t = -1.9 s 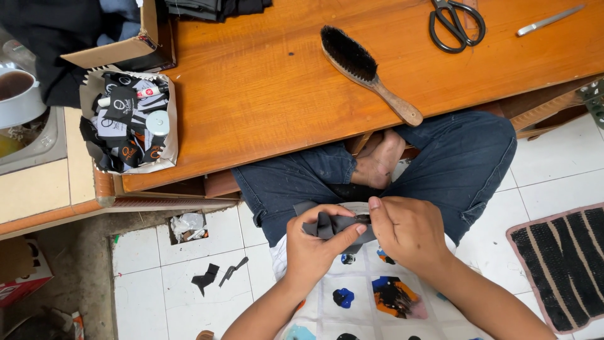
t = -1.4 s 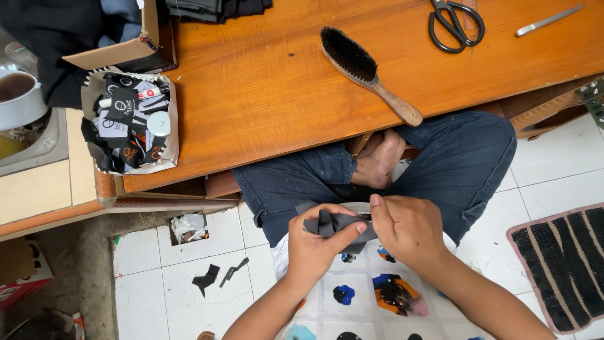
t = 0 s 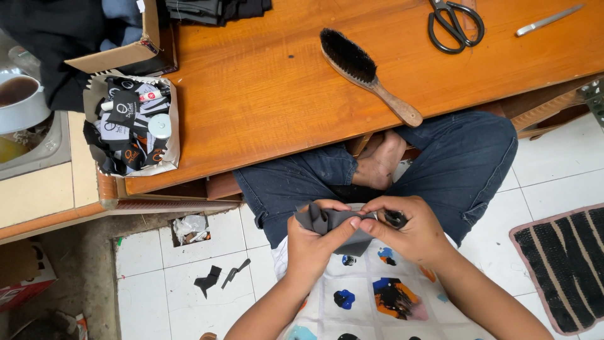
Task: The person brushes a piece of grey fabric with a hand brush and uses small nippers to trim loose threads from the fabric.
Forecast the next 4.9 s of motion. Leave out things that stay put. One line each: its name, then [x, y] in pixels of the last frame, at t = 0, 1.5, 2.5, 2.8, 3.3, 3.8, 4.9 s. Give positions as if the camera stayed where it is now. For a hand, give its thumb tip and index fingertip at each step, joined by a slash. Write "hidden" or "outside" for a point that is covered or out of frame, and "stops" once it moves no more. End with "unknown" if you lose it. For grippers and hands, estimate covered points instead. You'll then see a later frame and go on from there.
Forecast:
small black thread nippers: [389, 218] [368, 221] stops
left hand: [358, 219]/[350, 213] [363, 226]/[344, 224] [365, 231]/[338, 227] [366, 232]/[341, 226] stops
right hand: [361, 223]/[361, 218] [381, 206]/[397, 232] [384, 208]/[397, 235] stops

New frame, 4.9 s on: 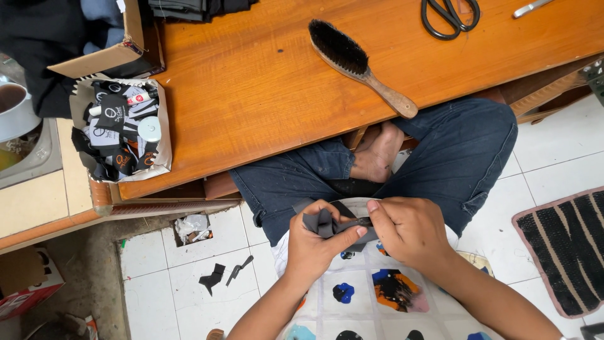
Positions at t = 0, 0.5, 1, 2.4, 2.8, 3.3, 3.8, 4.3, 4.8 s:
left hand: [364, 228]/[338, 226] [365, 229]/[339, 227] [366, 230]/[342, 228] [363, 223]/[355, 221] stops
right hand: [374, 204]/[396, 231] [376, 202]/[396, 233] [375, 205]/[394, 233] [378, 194]/[391, 235] stops

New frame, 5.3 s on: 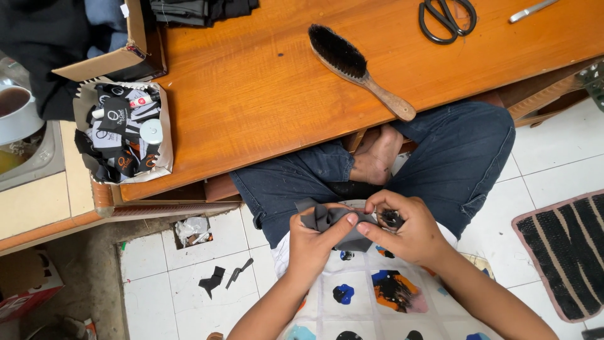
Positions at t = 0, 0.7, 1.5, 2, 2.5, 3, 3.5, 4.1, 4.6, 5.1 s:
grey fabric piece: [334, 222] [352, 219] [335, 206] [345, 212] [346, 236] [319, 223] [306, 215] [317, 220] [336, 222] [335, 248]
small black thread nippers: [390, 218] [418, 202] [440, 197] [448, 196] [394, 207] [421, 189] [405, 202] [389, 207] [413, 203] [385, 219]
left hand: [359, 215]/[353, 214] [328, 208]/[328, 203] [287, 181]/[296, 188] [313, 196]/[317, 195] [334, 212]/[331, 192] [287, 188]/[306, 189] [267, 183]/[280, 191] [284, 190]/[294, 198] [310, 197]/[305, 197] [350, 235]/[347, 232]
right hand: [359, 227]/[367, 215] [391, 196]/[385, 200] [399, 185]/[402, 186] [418, 181]/[412, 182] [356, 212]/[353, 204] [391, 178]/[380, 181] [382, 199]/[376, 197] [364, 204]/[364, 199] [387, 200]/[386, 193] [341, 221]/[341, 215]

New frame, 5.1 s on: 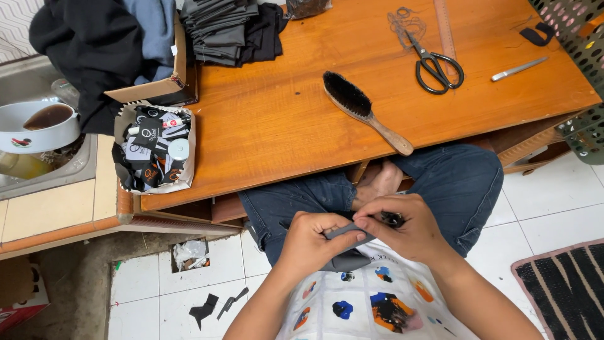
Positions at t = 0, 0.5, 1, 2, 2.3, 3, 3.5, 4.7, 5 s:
grey fabric piece: [345, 246] [338, 214] [300, 209] [304, 224] [306, 233] [314, 230] [321, 236] [321, 230] [312, 221]
small black thread nippers: [391, 219] [459, 191] [437, 196] [377, 234] [381, 233] [380, 237] [375, 239] [375, 239] [366, 252]
left hand: [359, 235]/[356, 232] [311, 223]/[302, 221] [238, 196]/[253, 205] [302, 213]/[285, 188] [294, 206]/[311, 205] [323, 224]/[319, 218] [316, 216]/[309, 235] [338, 233]/[330, 235] [340, 231]/[329, 229]
right hand: [352, 220]/[353, 215] [420, 177]/[420, 181] [403, 190]/[405, 200] [358, 240]/[365, 248] [361, 239]/[364, 245] [358, 241]/[364, 250] [356, 240]/[360, 249] [357, 241]/[356, 246] [365, 236]/[353, 256]

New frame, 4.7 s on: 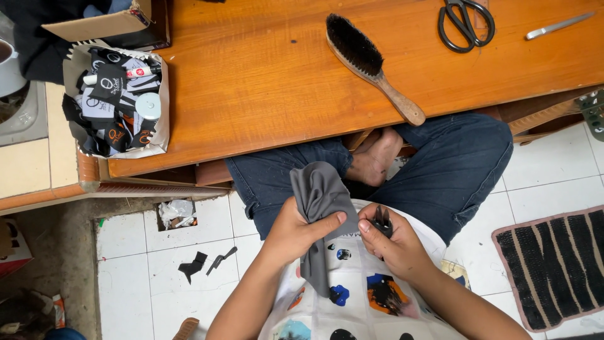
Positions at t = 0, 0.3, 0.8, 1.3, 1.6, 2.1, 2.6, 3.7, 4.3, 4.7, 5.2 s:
grey fabric piece: [322, 210] [313, 202] [312, 202] [312, 202] [311, 202] [311, 201] [313, 202] stops
small black thread nippers: [381, 222] [371, 237] stops
left hand: [343, 216]/[333, 218] [346, 215]/[333, 212] [340, 201]/[344, 204] [342, 208]/[338, 203] [341, 204]/[336, 209] [341, 203]/[328, 211] [338, 213]/[329, 191] stops
right hand: [361, 223]/[360, 228] [373, 220]/[356, 240] [366, 220]/[359, 246] [363, 218]/[362, 248] [361, 217]/[360, 246] [359, 215]/[361, 246] [364, 214]/[362, 246] [363, 211]/[363, 245] stops

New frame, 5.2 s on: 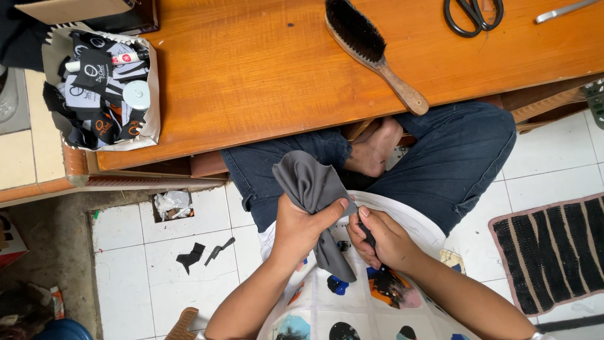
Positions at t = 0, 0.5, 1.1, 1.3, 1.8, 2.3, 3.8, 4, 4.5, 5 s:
left hand: [339, 206]/[328, 182] [338, 208]/[327, 184] [340, 208]/[329, 183] [341, 206]/[329, 181] [334, 200]/[330, 188] [338, 194]/[336, 210] [333, 200]/[332, 195] [334, 199]/[332, 194] [334, 202]/[331, 193] [337, 198]/[336, 205]

